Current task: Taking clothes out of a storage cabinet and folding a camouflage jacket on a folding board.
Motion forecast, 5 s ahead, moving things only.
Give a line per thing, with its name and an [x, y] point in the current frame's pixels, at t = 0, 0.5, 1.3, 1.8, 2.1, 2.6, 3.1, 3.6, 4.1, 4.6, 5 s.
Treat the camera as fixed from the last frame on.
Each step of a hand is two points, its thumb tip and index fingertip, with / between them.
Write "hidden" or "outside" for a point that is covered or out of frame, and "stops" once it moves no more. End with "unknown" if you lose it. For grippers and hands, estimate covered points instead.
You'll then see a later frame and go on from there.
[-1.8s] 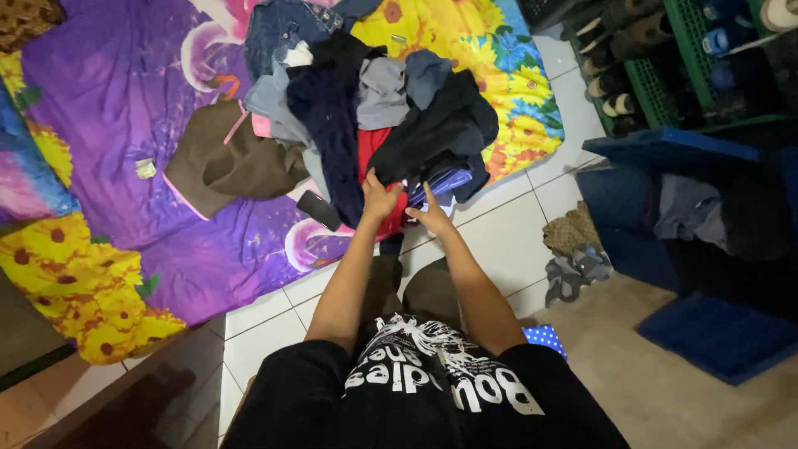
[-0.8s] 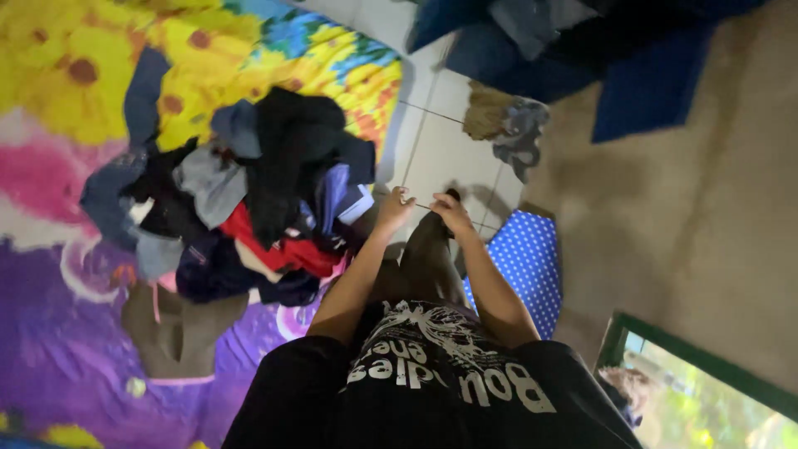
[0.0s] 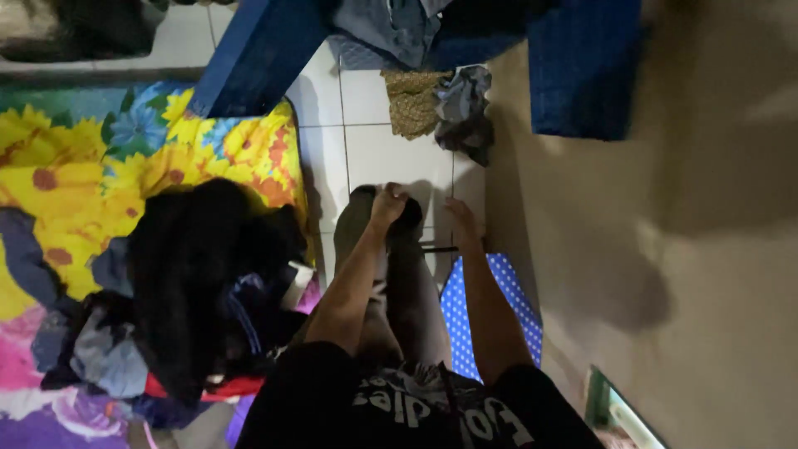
brown patterned cloth: [411, 102] [411, 102] [414, 89] [418, 90] [422, 110] [382, 160] [311, 216] [145, 309] [252, 231] stops
grey and blue checked shirt: [464, 112] [464, 112] [474, 96] [448, 132] [443, 158] [435, 167] [349, 200] [181, 270] [203, 277] [177, 280] [177, 280]
left hand: [408, 187]/[400, 181] [414, 123]/[396, 111] [419, 97]/[417, 98] [423, 118]/[419, 114] [424, 139]/[418, 133] [393, 181]/[392, 167] [288, 307]/[288, 297] outside [215, 365]/[199, 364] [289, 289]/[278, 271] [375, 213]/[367, 196]
right hand: [450, 204]/[446, 196] [442, 132]/[457, 127] [460, 111]/[473, 106] [459, 146]/[459, 146] [454, 173]/[467, 164] [440, 182]/[448, 171] [347, 261]/[340, 226] [160, 394]/[129, 352] [234, 341]/[216, 310] [319, 271]/[321, 242] [409, 202]/[412, 185]

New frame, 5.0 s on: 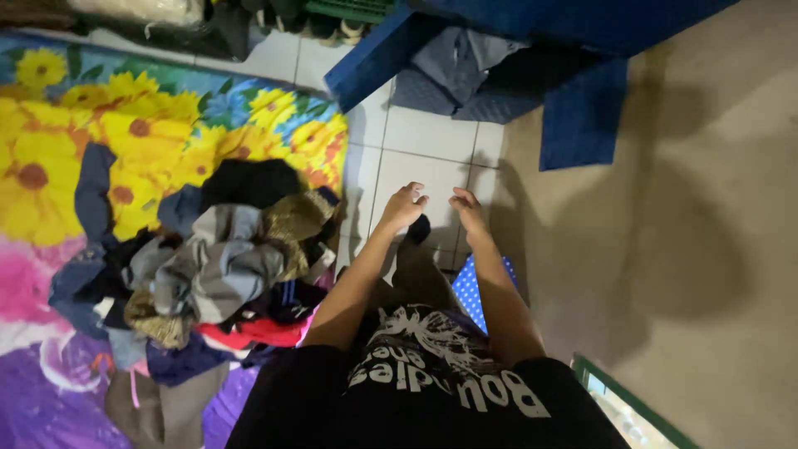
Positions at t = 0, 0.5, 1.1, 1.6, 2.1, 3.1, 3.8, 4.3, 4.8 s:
bundle of blue and grey jeans: [464, 62] [464, 62] [474, 40] [476, 44] [480, 55] [473, 93] [411, 164] [314, 178] [113, 239]
left hand: [427, 197]/[420, 186] [460, 120]/[451, 106] [454, 77]/[457, 45] [453, 79]/[460, 45] [438, 82]/[434, 59] [451, 125]/[440, 117] [409, 183]/[392, 171] [314, 205]/[286, 194] [148, 280]/[121, 276]
right hand: [450, 200]/[453, 189] [468, 141]/[471, 133] [484, 68]/[499, 48] [489, 77]/[489, 62] [488, 91]/[486, 79] [480, 140]/[484, 131] [451, 190]/[446, 185] [375, 183]/[365, 179] [215, 217]/[226, 177]

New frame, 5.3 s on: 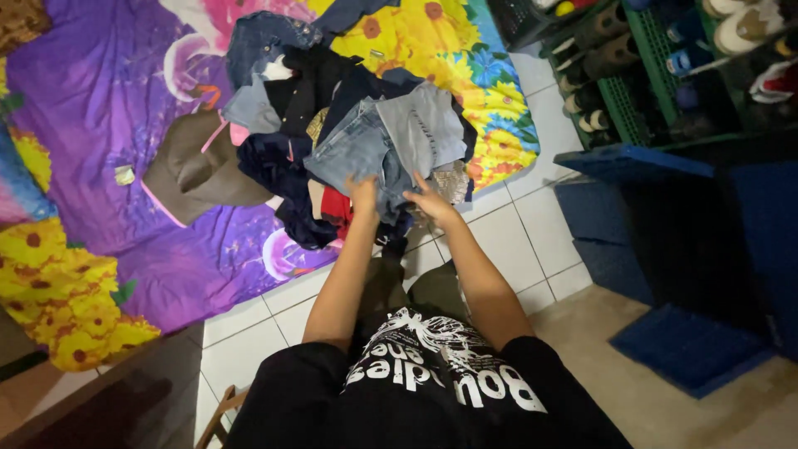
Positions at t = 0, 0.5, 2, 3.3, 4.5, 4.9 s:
bundle of blue and grey jeans: [384, 143] [439, 157] stops
camouflage jacket: hidden hidden hidden [689, 245] [582, 261] [560, 244]
left hand: [377, 176]/[357, 171] [491, 206]/[490, 201] [694, 216]/[694, 211] [696, 220]/[699, 214] [575, 250]/[568, 241] [539, 239]/[529, 232]
right hand: [405, 196]/[415, 172] [517, 240]/[518, 232] [700, 265]/[711, 273] [690, 264]/[684, 268] [579, 303]/[576, 308] [578, 283]/[575, 283]

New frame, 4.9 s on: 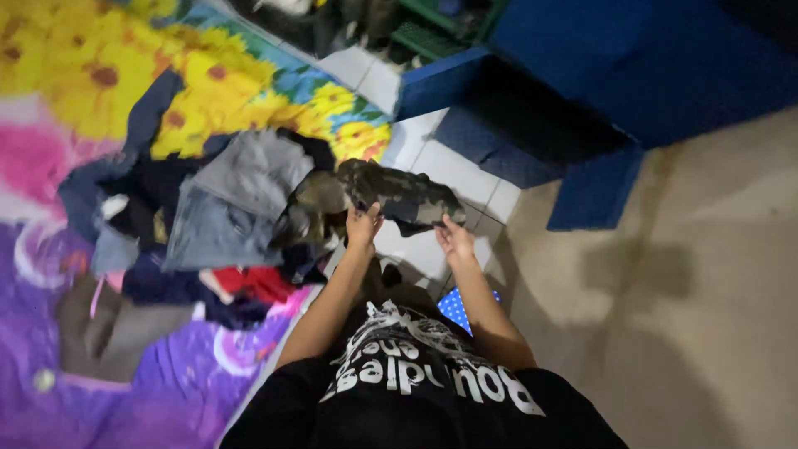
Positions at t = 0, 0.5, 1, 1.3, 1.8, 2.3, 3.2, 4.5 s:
camouflage jacket: [401, 196] [303, 198] [145, 182] [194, 209] [202, 212] [200, 215] [248, 260] [470, 395]
left hand: [377, 205]/[366, 205] [278, 223]/[271, 225] [108, 237]/[96, 228] [177, 263]/[177, 261] [200, 268]/[202, 268] [199, 253]/[193, 255] [253, 228]/[252, 218] [495, 438]/[507, 437]
right hand: [444, 217]/[444, 219] [357, 200]/[363, 192] [216, 191]/[232, 164] [249, 237]/[264, 223] [251, 245]/[264, 237] [246, 260]/[265, 228] [312, 274]/[313, 265] outside

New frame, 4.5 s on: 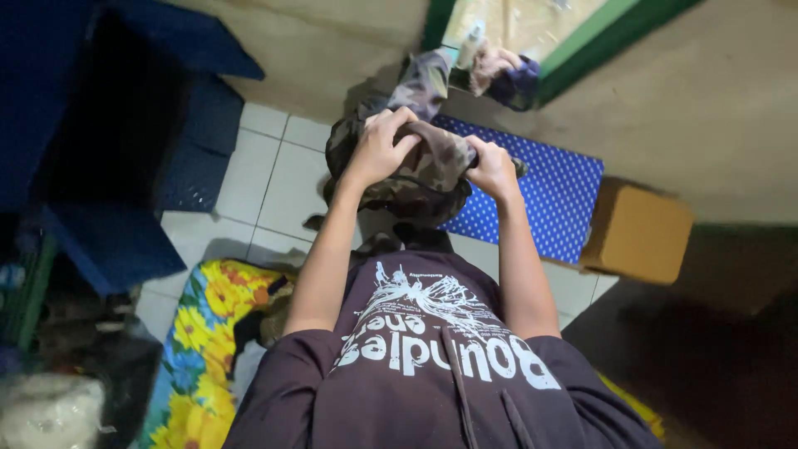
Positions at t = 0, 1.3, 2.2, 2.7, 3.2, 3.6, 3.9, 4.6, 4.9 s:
camouflage jacket: [405, 156] [599, 166] [566, 176] [563, 163] [540, 164] stops
blue polka-dot ironing board: [524, 193] [524, 193] [524, 193] [524, 193] [474, 180] [467, 189] [468, 195] [461, 211] [457, 218]
left hand: [416, 139]/[411, 127] [478, 128]/[474, 122] [439, 190]/[439, 176] [436, 204]/[438, 190] [423, 224]/[397, 222] [415, 218]/[386, 234] [419, 219]/[390, 236] [411, 238]/[384, 251] [410, 248]/[379, 264]
right hand: [458, 165]/[460, 143] [660, 175]/[669, 147] [558, 225]/[557, 216] [549, 232]/[553, 215] [511, 254]/[511, 258] [510, 248]/[496, 255] [509, 252]/[502, 257] [499, 276]/[492, 281] [497, 286]/[491, 290]

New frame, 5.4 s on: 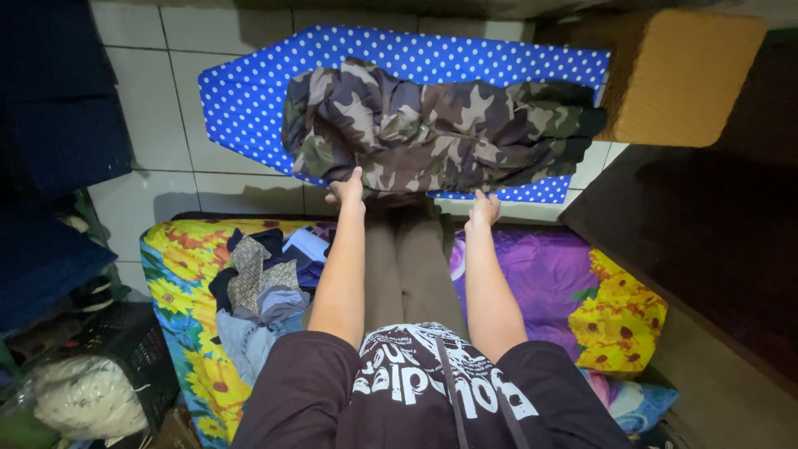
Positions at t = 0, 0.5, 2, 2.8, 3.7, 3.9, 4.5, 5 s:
camouflage jacket: [430, 131] [433, 128] [456, 60] [409, 98] [414, 106] [414, 116] [409, 103] [402, 103]
left hand: [360, 166]/[331, 186] [352, 158]/[346, 174] [333, 3]/outside [304, 87]/[302, 72] [317, 145]/[308, 133] [317, 167]/[306, 164] [337, 140]/[305, 113] [379, 146]/[366, 108]
right hand: [477, 188]/[491, 190] [445, 196]/[465, 167] [630, 84]/[636, 46] [553, 127]/[535, 99] [487, 181]/[473, 155] [473, 192]/[460, 169] [411, 92]/[411, 76] [393, 85]/[396, 60]

